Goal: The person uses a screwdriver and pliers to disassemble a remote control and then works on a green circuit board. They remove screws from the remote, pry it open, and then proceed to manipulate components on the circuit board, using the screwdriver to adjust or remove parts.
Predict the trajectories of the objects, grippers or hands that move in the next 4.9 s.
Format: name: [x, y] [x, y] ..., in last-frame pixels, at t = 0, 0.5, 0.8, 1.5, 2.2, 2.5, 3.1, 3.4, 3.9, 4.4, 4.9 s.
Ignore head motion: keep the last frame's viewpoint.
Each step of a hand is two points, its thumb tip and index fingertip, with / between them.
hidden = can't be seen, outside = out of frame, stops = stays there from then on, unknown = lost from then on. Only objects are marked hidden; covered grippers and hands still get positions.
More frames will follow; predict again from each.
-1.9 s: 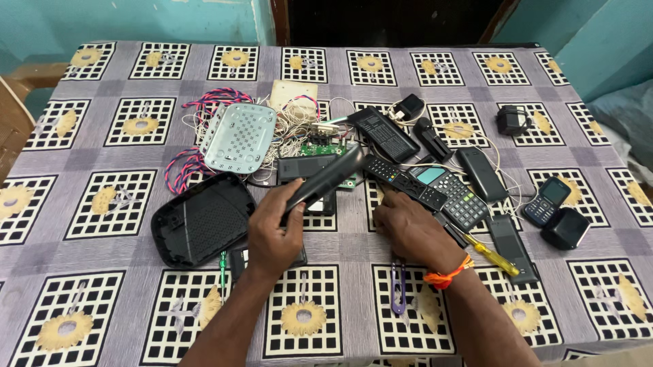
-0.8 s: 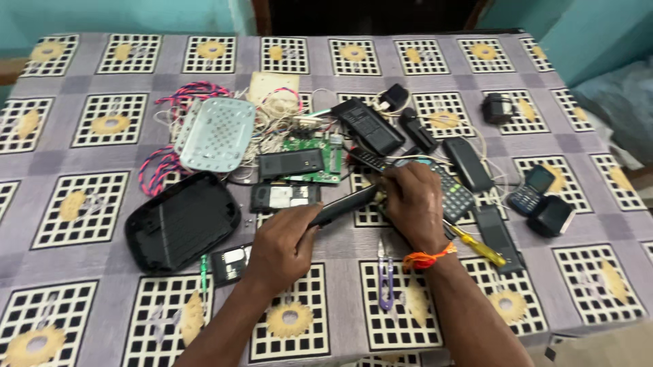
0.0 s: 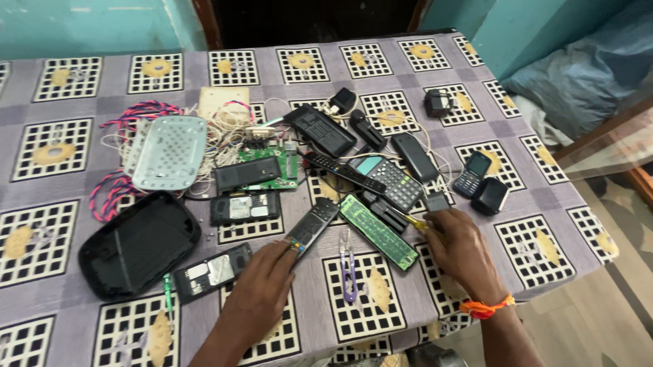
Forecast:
black remote control with colored buttons: [304, 232] [304, 260] [305, 258] [303, 260] [296, 263] [293, 273] [298, 261] [297, 259] [298, 262] [254, 276] [312, 247]
yellow-handled screwdriver: [413, 220] [432, 220] [358, 234] [325, 208] [297, 227] [278, 251] [310, 265] [302, 273] [343, 264] [379, 261] [375, 266]
left hand: [292, 279]/[293, 250] [295, 294]/[282, 268] [304, 296]/[288, 270] [299, 301]/[286, 275] [297, 298]/[284, 269] [294, 303]/[279, 275] [290, 309]/[279, 275] [289, 307]/[279, 274] [291, 305]/[269, 271] [249, 240]/[255, 220] [318, 254]/[311, 241]
right hand: [425, 229]/[426, 217] [438, 234]/[433, 222] [360, 237]/[359, 227] [326, 209]/[328, 203] [299, 227]/[299, 224] [286, 245]/[283, 240] [321, 267]/[315, 260] [320, 276]/[313, 268] [350, 268]/[346, 258] [385, 262]/[383, 252] [378, 269]/[375, 258]

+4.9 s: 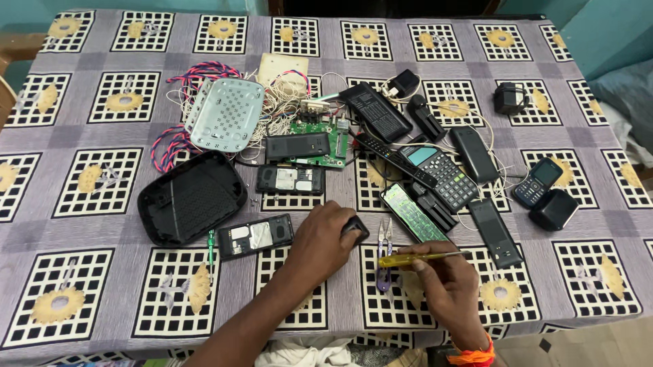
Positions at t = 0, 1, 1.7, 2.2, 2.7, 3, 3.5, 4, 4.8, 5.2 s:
black remote control with colored buttons: [353, 228] [339, 236] [341, 238] [341, 238] [332, 243] [332, 246] [340, 237] [338, 245] [319, 237] [319, 237]
yellow-handled screwdriver: [416, 258] [378, 235] [381, 199] [349, 203] [325, 223] [325, 229] [413, 212] [416, 229] [410, 230] [408, 234]
left hand: [358, 236]/[352, 223] [343, 256]/[327, 226] [341, 258]/[324, 230] [341, 259]/[324, 238] [336, 260]/[312, 223] [339, 259]/[311, 214] [341, 251]/[328, 228] [341, 222]/[351, 220] [271, 274]/[270, 254] [247, 309]/[244, 289]
right hand: [418, 261]/[416, 249] [376, 237]/[375, 227] [384, 202]/[381, 193] [352, 200]/[350, 195] [329, 218]/[326, 214] [331, 224]/[329, 221] [418, 212]/[416, 202] [418, 231]/[416, 223] [409, 231]/[409, 221] [406, 232]/[408, 223]

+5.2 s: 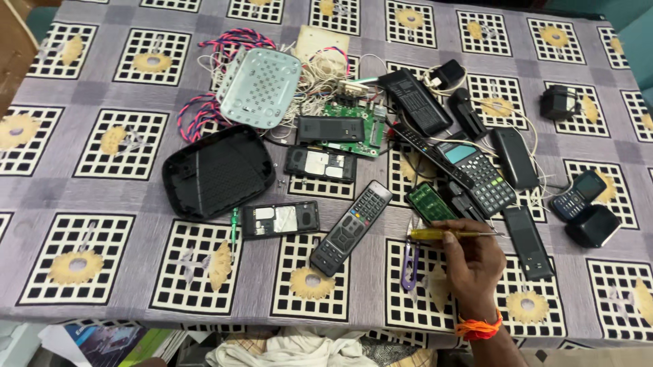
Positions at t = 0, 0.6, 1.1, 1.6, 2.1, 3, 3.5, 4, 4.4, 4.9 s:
black remote control with colored buttons: [352, 227] [352, 227] [352, 227] [356, 225] [377, 236] [365, 233] [357, 235] [361, 238] [359, 263] [361, 259]
yellow-handled screwdriver: [451, 234] [449, 234] [444, 234] [438, 234] [436, 239] [457, 301] [462, 285] [433, 271] [426, 269] [407, 264]
purple snips: [410, 257] [410, 257] [410, 257] [410, 257] [410, 257] [421, 235] [428, 218] [423, 214] [419, 212] [427, 222]
left hand: [295, 295]/[293, 274] [251, 350]/[247, 316] outside [352, 256]/[340, 218] [354, 266]/[353, 226] [329, 255]/[348, 222] [333, 257]/[339, 223] [350, 257]/[343, 231] [357, 273]/[346, 233] [351, 269]/[355, 237]
right hand: [449, 232]/[452, 223] [446, 234]/[448, 225] [440, 235]/[442, 223] [441, 240]/[439, 223] [441, 244]/[434, 229] [414, 286]/[429, 278] [433, 268]/[441, 265] [425, 266]/[419, 249] [423, 264]/[411, 237] [438, 247]/[442, 234]

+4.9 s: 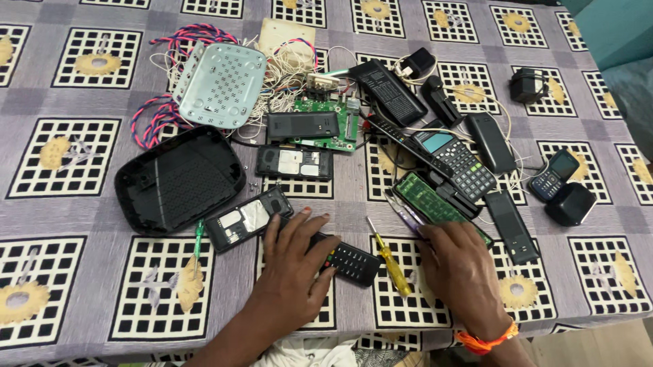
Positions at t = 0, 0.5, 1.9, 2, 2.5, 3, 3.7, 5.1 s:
black remote control with colored buttons: [342, 259] [339, 260] [329, 262] [329, 262] [324, 246] [323, 253] stops
purple snips: [408, 217] [418, 218] [425, 236] [422, 251] [395, 269] [375, 277] [374, 270] [381, 269]
left hand: [333, 275]/[334, 240] [328, 276]/[329, 230] [284, 269]/[308, 235] [289, 275]/[312, 238] [307, 284]/[309, 231] [300, 277]/[314, 235] [299, 278]/[315, 236] [297, 270]/[319, 240]
right hand: [421, 243]/[424, 229] [434, 241]/[442, 236] [394, 235]/[390, 225] [390, 251]/[389, 242] [362, 271]/[368, 248] [343, 282]/[350, 258] [342, 275]/[351, 252] [347, 267]/[356, 247]

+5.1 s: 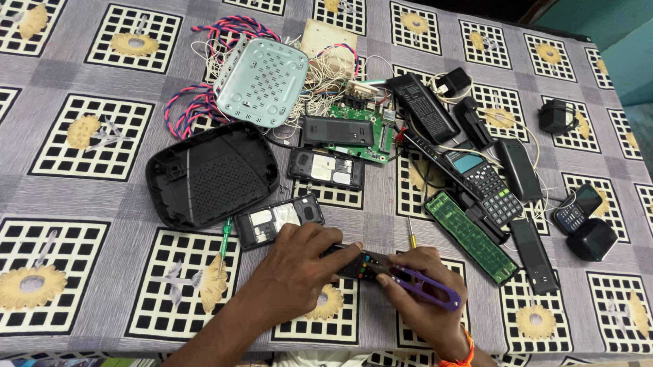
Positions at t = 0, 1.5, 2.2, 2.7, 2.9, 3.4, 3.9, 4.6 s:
purple snips: [416, 283] [420, 273] [421, 274] [422, 275] [423, 275] [423, 276] [422, 275] [487, 261]
left hand: [331, 276]/[358, 247] [323, 271]/[358, 248] [324, 271]/[358, 249] [325, 272]/[361, 249] [324, 271]/[361, 248] [324, 272]/[360, 248] [323, 272]/[359, 248] [361, 287]/[366, 243]
right hand: [382, 277]/[393, 259] [389, 268]/[395, 258] [391, 269]/[395, 259] [391, 269]/[397, 259] [392, 270]/[396, 259] [391, 270]/[397, 261] [391, 271]/[395, 262] [455, 251]/[460, 245]

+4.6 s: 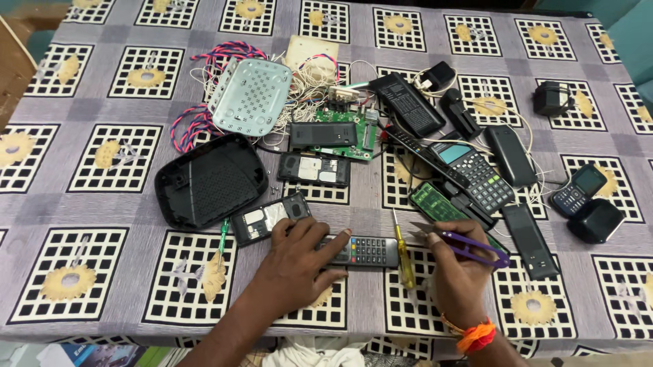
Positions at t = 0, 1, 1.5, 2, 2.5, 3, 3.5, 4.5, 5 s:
black remote control with colored buttons: [354, 251] [367, 204] [367, 204] [367, 204] [383, 200] [390, 177] stops
purple snips: [464, 246] [444, 239] [406, 253] [413, 255] [413, 252] [417, 245] [416, 245] [431, 233] [448, 230]
square green circuit board: [349, 133] [349, 133] [349, 133] [349, 133] [349, 133] [346, 129] [348, 122] [316, 259] [333, 253]
black phone back cover: [323, 135] [323, 135] [328, 130] [301, 132] [275, 140] stops
left hand: [343, 277]/[345, 235] [348, 180]/[356, 162] [320, 148]/[328, 119] [296, 149]/[294, 131] [378, 261]/[379, 221] [340, 150]/[324, 129] [343, 121]/[317, 101] [295, 270]/[295, 239] [324, 274]/[294, 218]
right hand: [433, 238]/[437, 232] [418, 237]/[421, 227] [382, 253]/[383, 239] [406, 245]/[394, 231] [405, 240]/[399, 221] [409, 236]/[405, 219] [410, 239]/[403, 216] [418, 223]/[410, 208] [438, 221]/[430, 202]

